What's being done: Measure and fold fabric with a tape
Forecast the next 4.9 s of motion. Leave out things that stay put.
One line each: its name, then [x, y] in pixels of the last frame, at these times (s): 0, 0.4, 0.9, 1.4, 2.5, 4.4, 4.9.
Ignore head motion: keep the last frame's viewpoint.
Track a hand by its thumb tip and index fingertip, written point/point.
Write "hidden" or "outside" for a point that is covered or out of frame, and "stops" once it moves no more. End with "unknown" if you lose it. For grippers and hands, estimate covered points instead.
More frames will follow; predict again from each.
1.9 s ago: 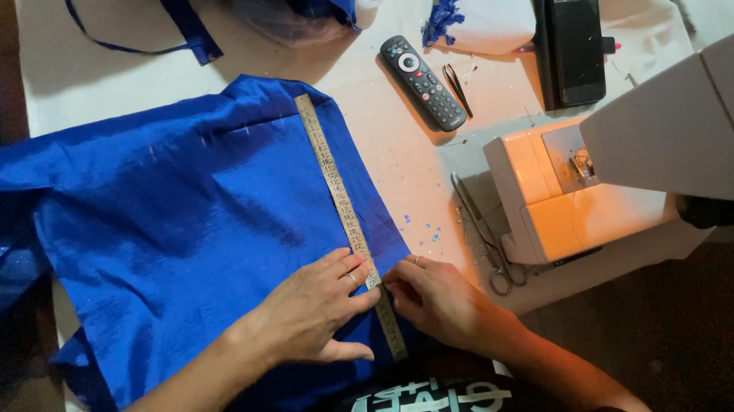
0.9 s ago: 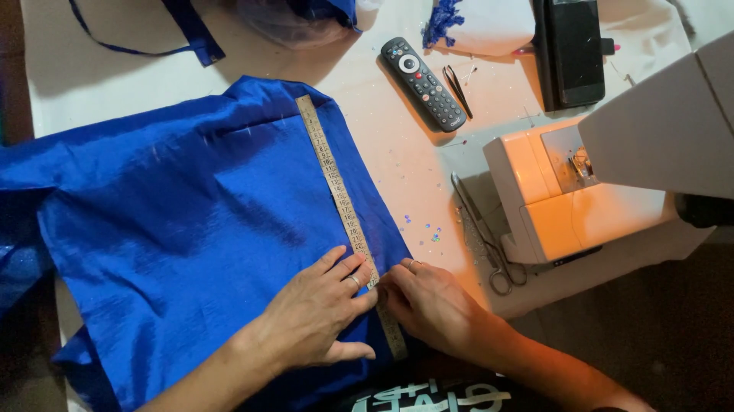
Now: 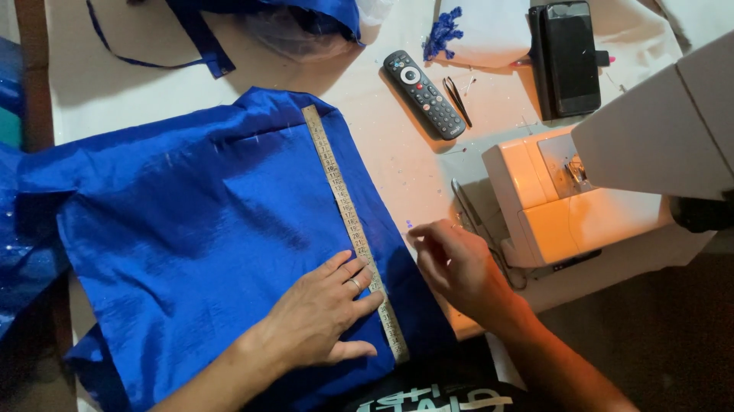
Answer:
blue satin fabric piece: [229, 246] [229, 246] [229, 246] [229, 246] [229, 246] outside [204, 215]
measuring tape: [353, 229] [355, 233] [354, 235] [363, 219] [390, 260] [552, 153] [412, 250]
white tailor's chalk: [417, 237] [435, 213] [439, 198] stops
left hand: [377, 354]/[380, 295] [375, 323]/[372, 285] [373, 293]/[368, 290] [380, 266]/[384, 257] [385, 251]/[377, 245] unknown
right hand: [417, 249]/[411, 240] [436, 223]/[435, 213] [430, 240]/[431, 228] [385, 344]/[410, 314] [368, 283]/[364, 268] outside [408, 299]/[417, 280]

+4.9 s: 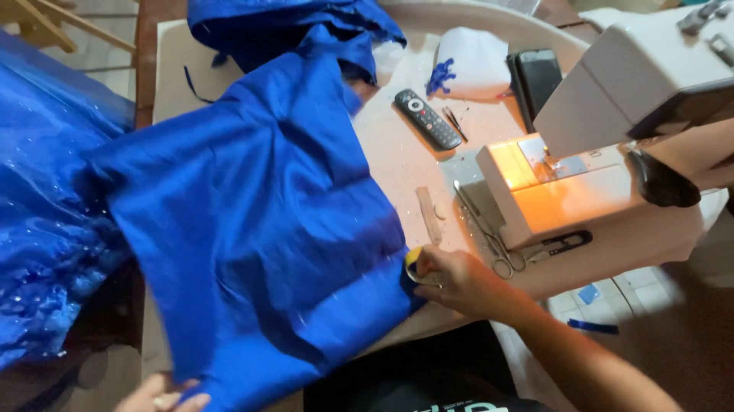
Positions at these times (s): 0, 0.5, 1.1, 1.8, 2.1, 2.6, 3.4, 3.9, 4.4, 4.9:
blue satin fabric piece: [258, 229] [277, 238] [267, 234] [269, 220] [270, 224] [268, 220] [273, 220] [268, 223] [265, 223] [262, 221]
measuring tape: [417, 252] [446, 261] [434, 273] [433, 271] [432, 270] [433, 270] [423, 234] [412, 250] stops
left hand: [198, 395]/[187, 382] [190, 349]/[152, 351] [395, 232]/[368, 190] [365, 176]/[358, 153] [394, 232]/[360, 188] [380, 179]/[348, 142] [396, 265]/[371, 210] [379, 205]/[347, 164] [361, 167]/[340, 135] [348, 154]/[337, 130]
right hand: [416, 293]/[423, 275] [443, 321]/[449, 299] [429, 330]/[433, 317] [426, 328]/[429, 309] [428, 324]/[432, 310] [431, 327]/[431, 308] [407, 296]/[403, 284] [401, 306]/[398, 286] [402, 308]/[396, 291] [402, 309]/[397, 285]

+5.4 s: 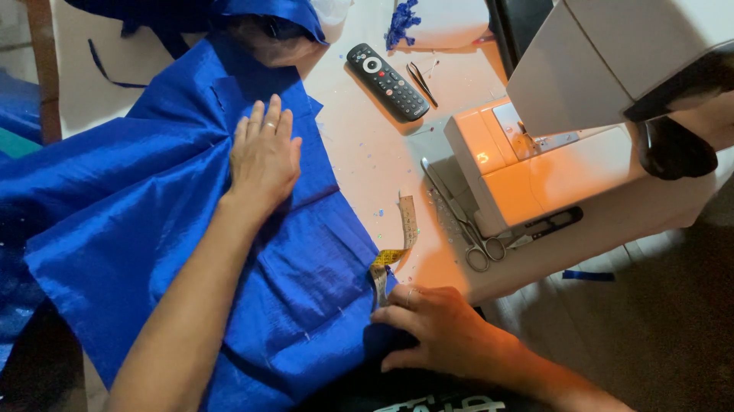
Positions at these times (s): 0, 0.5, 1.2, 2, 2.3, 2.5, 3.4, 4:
measuring tape: [388, 257] [383, 275] [388, 292] [421, 255] [425, 243] [426, 242] [353, 302] [336, 242]
left hand: [303, 144]/[288, 113] [338, 175]/[295, 136] [339, 172]/[293, 129] [342, 153]/[300, 118] [361, 134]/[330, 99] [433, 206]/[429, 210] [286, 255]/[285, 268] [285, 154]/[286, 155]
right hand: [379, 367]/[375, 315] [393, 342]/[378, 328] [386, 342]/[392, 342] [425, 327]/[414, 310] [430, 304]/[425, 292] [436, 311]/[431, 294] [430, 360]/[411, 352] [394, 343]/[379, 331]

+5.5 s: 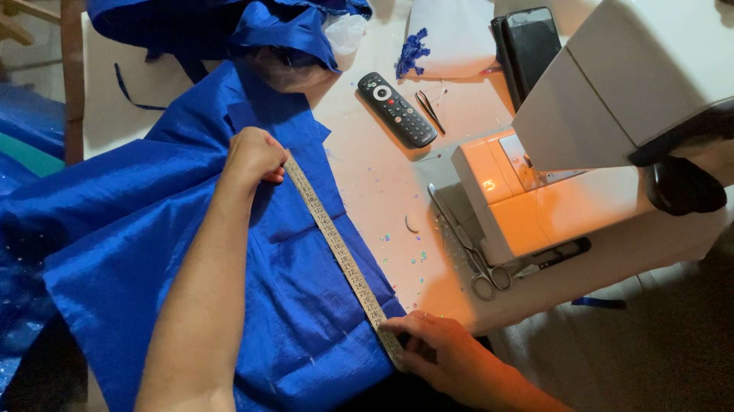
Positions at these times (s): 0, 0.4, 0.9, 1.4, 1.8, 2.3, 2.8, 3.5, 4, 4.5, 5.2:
left hand: [288, 152]/[286, 159] [286, 151]/[285, 157] [283, 151]/[278, 140] [298, 170]/[290, 164] [322, 220]/[290, 150] [323, 227]/[289, 149] [331, 237]/[289, 149] [328, 226]/[288, 147] [326, 238]/[287, 148] [327, 240]/[287, 150] [331, 243]/[287, 147]
right hand: [404, 356]/[383, 329] [403, 356]/[384, 328] [399, 355]/[382, 326] [399, 350]/[382, 321] [394, 352]/[376, 337] [391, 359]/[377, 350] [394, 360]/[381, 351] [391, 363]/[393, 367] [390, 364]/[388, 368] [401, 362]/[399, 364] [399, 364]/[399, 362]

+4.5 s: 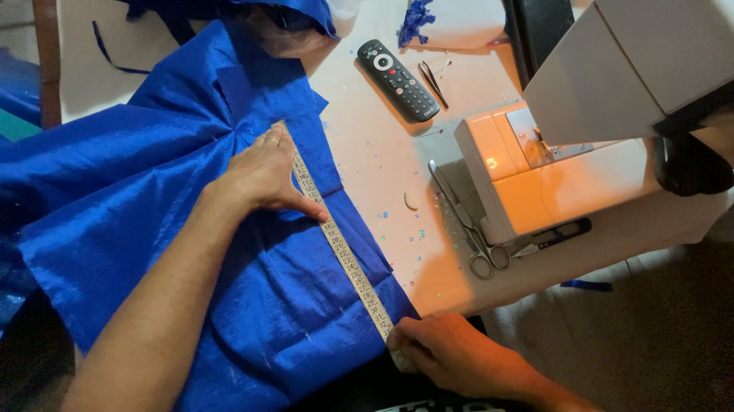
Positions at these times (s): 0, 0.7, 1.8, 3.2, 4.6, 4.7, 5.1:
white tailor's chalk: [411, 200] [411, 200] [412, 194] [296, 121] [299, 148] [300, 153] [316, 178]
right hand: [400, 350]/[398, 351] [397, 351]/[398, 349] [419, 202]/[425, 192] [300, 124]/[296, 118] [308, 148]/[307, 151] [311, 155]/[309, 156] [323, 177]/[318, 173]

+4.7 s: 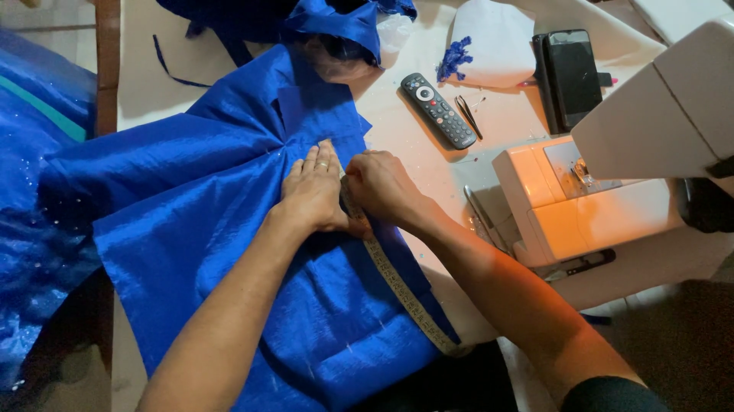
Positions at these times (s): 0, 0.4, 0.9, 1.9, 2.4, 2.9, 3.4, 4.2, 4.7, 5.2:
white tailor's chalk: [343, 173] [358, 197] [360, 204] [365, 218] [378, 243] [393, 271] [392, 281] [391, 282] [432, 302] [430, 302]
left hand: [358, 234]/[332, 151] [358, 234]/[332, 151] [345, 224]/[332, 153] [366, 237]/[333, 155] [363, 236]/[333, 155] [375, 241]/[334, 154] [372, 222]/[332, 151] [366, 217]/[373, 213] [358, 226]/[366, 218] [362, 233]/[368, 223]
right hand: [354, 175]/[350, 176] [364, 197]/[359, 193] [359, 199]/[358, 197] [371, 221]/[369, 216] [370, 222]/[370, 220] [404, 274]/[389, 260] [398, 292]/[386, 270] [399, 294]/[378, 263] [450, 297]/[441, 303] [427, 338]/[437, 336]

